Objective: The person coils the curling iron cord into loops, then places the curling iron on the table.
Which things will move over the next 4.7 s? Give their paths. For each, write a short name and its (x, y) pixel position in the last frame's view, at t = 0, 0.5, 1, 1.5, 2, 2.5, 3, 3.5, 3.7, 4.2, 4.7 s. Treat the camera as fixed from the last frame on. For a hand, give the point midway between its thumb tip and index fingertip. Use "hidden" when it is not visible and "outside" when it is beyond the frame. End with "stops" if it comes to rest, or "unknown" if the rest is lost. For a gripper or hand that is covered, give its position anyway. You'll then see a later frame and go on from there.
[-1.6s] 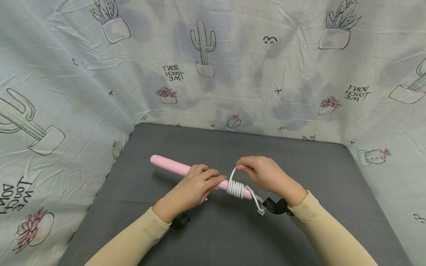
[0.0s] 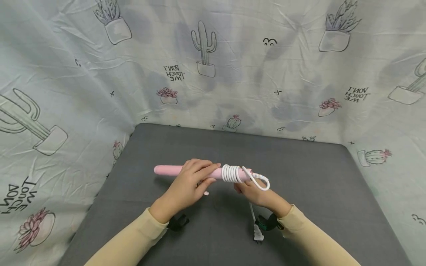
pink curling iron: (203, 172) (200, 168) (193, 168) (190, 169) (191, 172) (201, 179) (208, 186) (210, 186) (208, 182) (209, 181) (203, 171)
white power cord: (229, 169) (226, 160) (221, 156) (220, 157) (225, 167) (235, 188) (240, 199) (241, 198) (240, 190) (241, 192) (233, 172)
left hand: (215, 175) (211, 165) (206, 162) (205, 163) (210, 170) (219, 185) (224, 194) (226, 194) (224, 188) (225, 188) (218, 173)

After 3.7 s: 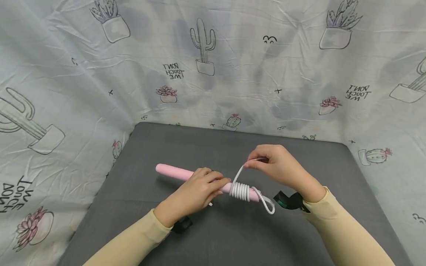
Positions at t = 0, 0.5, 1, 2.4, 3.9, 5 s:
pink curling iron: (208, 183) (208, 182) (203, 172) (201, 182) (205, 183) (200, 167)
white power cord: (240, 191) (241, 192) (233, 172) (232, 190) hidden (229, 167)
left hand: (224, 189) (225, 189) (218, 174) (220, 191) (219, 185) (219, 166)
right hand: (245, 169) (244, 167) (234, 184) (223, 199) unknown

